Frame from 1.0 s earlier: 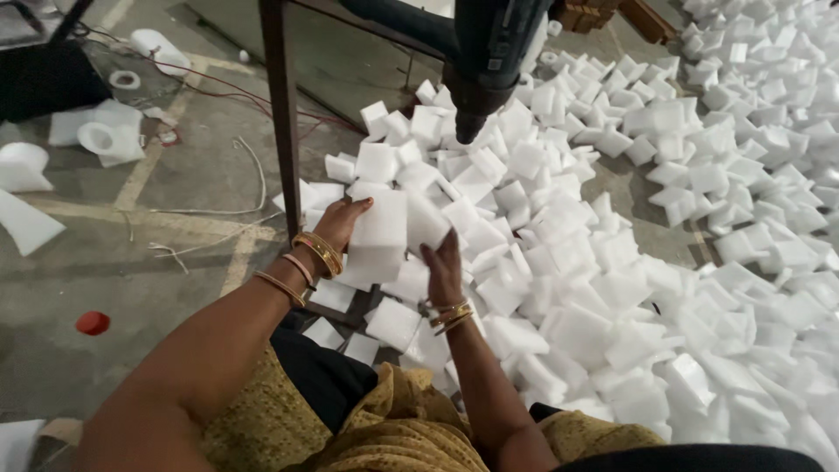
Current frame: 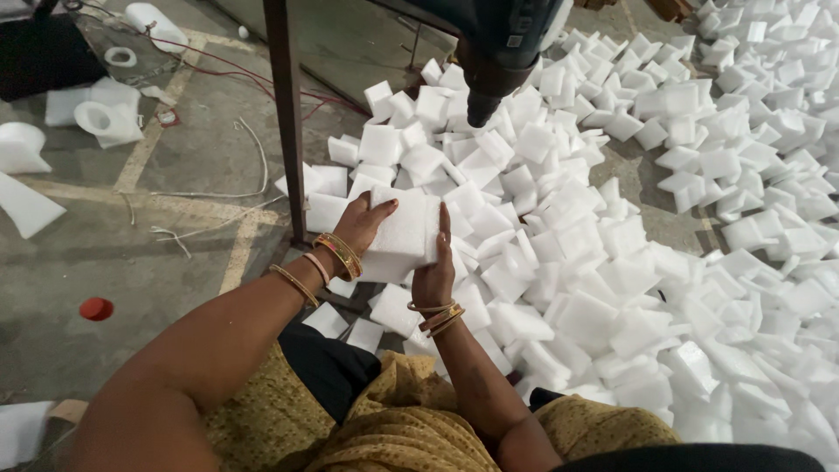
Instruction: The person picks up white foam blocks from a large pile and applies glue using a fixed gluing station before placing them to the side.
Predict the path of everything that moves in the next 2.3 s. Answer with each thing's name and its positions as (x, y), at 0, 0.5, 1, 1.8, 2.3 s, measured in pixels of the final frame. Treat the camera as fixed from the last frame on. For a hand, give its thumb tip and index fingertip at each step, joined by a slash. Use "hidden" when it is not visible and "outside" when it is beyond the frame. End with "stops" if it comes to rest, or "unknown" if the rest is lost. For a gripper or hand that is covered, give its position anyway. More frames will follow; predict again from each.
thick white foam block: (393, 233) (407, 230) (438, 191) (445, 184) (407, 229)
thin white foam piece: (431, 229) (447, 226) (479, 178) (485, 172) (439, 225)
left hand: (395, 202)/(395, 202) (407, 199)/(409, 199) (431, 155)/(437, 153) (434, 153)/(436, 146) (401, 199)/(403, 196)
right hand: (439, 235)/(441, 204) (458, 232)/(454, 202) (523, 180)/(478, 155) (492, 178)/(482, 153) (458, 242)/(446, 199)

